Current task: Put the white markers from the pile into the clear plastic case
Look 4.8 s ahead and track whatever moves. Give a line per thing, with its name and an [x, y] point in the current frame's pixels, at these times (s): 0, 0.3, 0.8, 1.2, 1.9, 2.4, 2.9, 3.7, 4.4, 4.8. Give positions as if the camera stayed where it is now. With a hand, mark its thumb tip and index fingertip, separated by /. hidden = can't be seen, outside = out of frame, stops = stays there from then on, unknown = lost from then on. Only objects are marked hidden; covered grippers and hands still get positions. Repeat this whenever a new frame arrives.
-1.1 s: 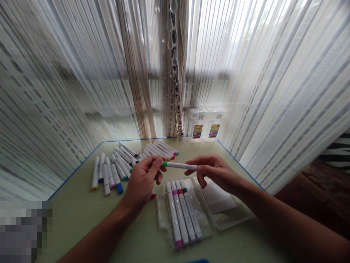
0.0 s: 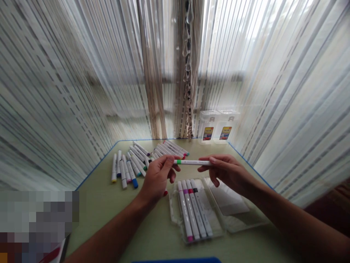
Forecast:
left hand: [175, 156]/[180, 159] [174, 155]/[181, 158] [176, 158]/[184, 157] [178, 160]/[184, 160] [179, 164]/[185, 162] [181, 163]/[185, 159] [180, 162]/[185, 158] [174, 159]/[177, 156] [178, 162]/[187, 158] [183, 165]/[184, 163]
right hand: [209, 159]/[199, 159] [209, 156]/[200, 158] [209, 156]/[204, 160] [207, 157]/[202, 161] [206, 161]/[202, 162] [207, 154]/[201, 157] [208, 153]/[202, 155] [205, 161]/[197, 160] [209, 151]/[203, 156] [208, 155]/[204, 160]

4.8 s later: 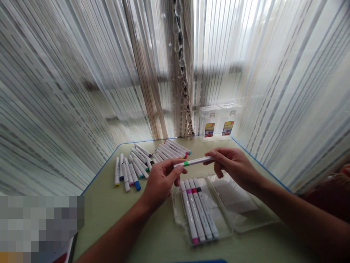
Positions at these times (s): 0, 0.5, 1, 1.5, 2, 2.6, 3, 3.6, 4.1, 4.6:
white marker with green band: [194, 161] [200, 176] [194, 166] [191, 163] [195, 159] [198, 159] [198, 160] [194, 164] [195, 172] [200, 183]
left hand: [184, 166]/[186, 163] [200, 182]/[200, 178] [188, 169]/[190, 165] [183, 163]/[185, 164] [180, 161]/[186, 158] [186, 167]/[190, 155] [185, 166]/[190, 162] [187, 168]/[186, 167] [193, 175]/[190, 177] [202, 191]/[204, 184]
right hand: [209, 153]/[206, 158] [199, 181]/[201, 178] [204, 169]/[199, 163] [210, 160]/[199, 157] [211, 154]/[206, 155] [212, 149]/[209, 151] [212, 151]/[209, 153] [210, 157]/[207, 158] [206, 171]/[209, 170] [200, 190]/[205, 183]

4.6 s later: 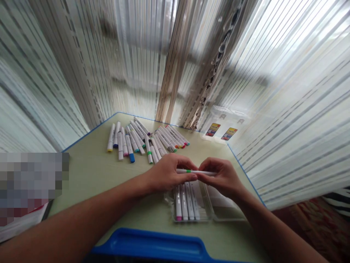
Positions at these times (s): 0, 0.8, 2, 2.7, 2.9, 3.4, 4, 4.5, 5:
white marker with green band: [196, 172] [197, 159] [195, 156] [200, 150] [201, 151] [195, 156] [197, 168] [194, 160] [193, 159]
left hand: [199, 179]/[199, 174] [193, 160]/[192, 160] [193, 155]/[191, 157] [186, 147]/[193, 146] [186, 149]/[193, 147] [190, 155]/[190, 155] [200, 172]/[200, 170] [193, 160]/[193, 160] [193, 157]/[193, 159]
right hand: [195, 178]/[200, 174] [205, 164]/[201, 158] [211, 159]/[205, 154] [217, 149]/[213, 149] [218, 148]/[213, 149] [211, 157]/[210, 157] [197, 172]/[201, 170] [210, 160]/[201, 157] [209, 159]/[205, 156]

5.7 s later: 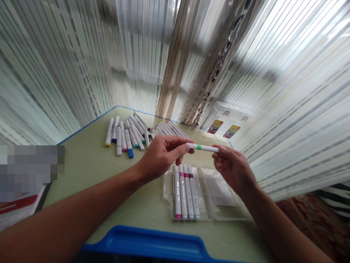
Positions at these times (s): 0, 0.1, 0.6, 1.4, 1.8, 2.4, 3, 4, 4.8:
white marker with green band: [203, 148] [203, 148] [201, 159] [197, 155] [194, 150] [194, 151] [200, 166] [204, 172] [196, 151]
left hand: [192, 148]/[196, 144] [192, 149]/[196, 144] [195, 160]/[195, 158] [194, 152]/[192, 156] [191, 144]/[189, 149] [192, 150]/[191, 151] [204, 172]/[205, 166] [209, 179]/[215, 171] [186, 142]/[188, 141]
right hand: [219, 148]/[214, 147] [218, 149]/[214, 148] [207, 161]/[202, 157] [202, 164]/[201, 157] [215, 153]/[206, 149] [212, 153]/[208, 153] [200, 171]/[200, 169] [199, 173]/[192, 169] [205, 162]/[199, 156]

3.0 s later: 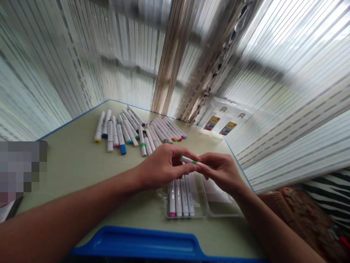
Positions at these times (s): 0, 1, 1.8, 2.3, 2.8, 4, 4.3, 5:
white marker with green band: [196, 163] [200, 169] [192, 148] [191, 150] [193, 158] [189, 155] [201, 178] [196, 183]
left hand: [199, 170]/[201, 163] [205, 177]/[211, 168] [182, 138]/[184, 137] [175, 141]/[178, 140] [179, 151]/[183, 151] [185, 143]/[187, 144] [196, 157]/[197, 146] [201, 223]/[202, 206]
right hand: [196, 168]/[195, 166] [194, 170]/[188, 166] [201, 159]/[195, 153] [204, 166]/[203, 152] [208, 179]/[206, 162] [198, 167]/[194, 165] [197, 171]/[190, 151] [191, 171]/[189, 158]

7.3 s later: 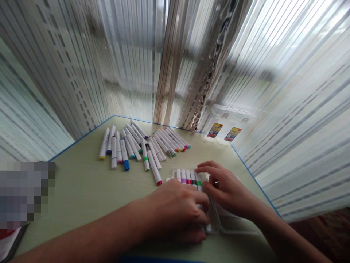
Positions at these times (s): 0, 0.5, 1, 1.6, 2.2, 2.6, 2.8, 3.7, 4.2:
white marker with green band: [201, 193] [207, 201] stops
white marker with light green band: [145, 155] [145, 155] [145, 155] [143, 159] [183, 151] [205, 185] [207, 186] [208, 167] [212, 168]
left hand: [203, 237]/[204, 228] [206, 216]/[208, 201] [158, 134]/[160, 129] [147, 148]/[143, 141] [185, 157]/[189, 153] [204, 190]/[209, 189] [205, 192]/[215, 191] [197, 177]/[196, 180] [202, 185]/[199, 188]
right hand: [206, 185]/[194, 175] [209, 174]/[200, 162] [209, 165]/[203, 163] [207, 166]/[201, 164] [210, 162]/[201, 165] [207, 167]/[198, 160] [206, 170]/[200, 156] [221, 155]/[216, 161] [214, 167]/[210, 162]

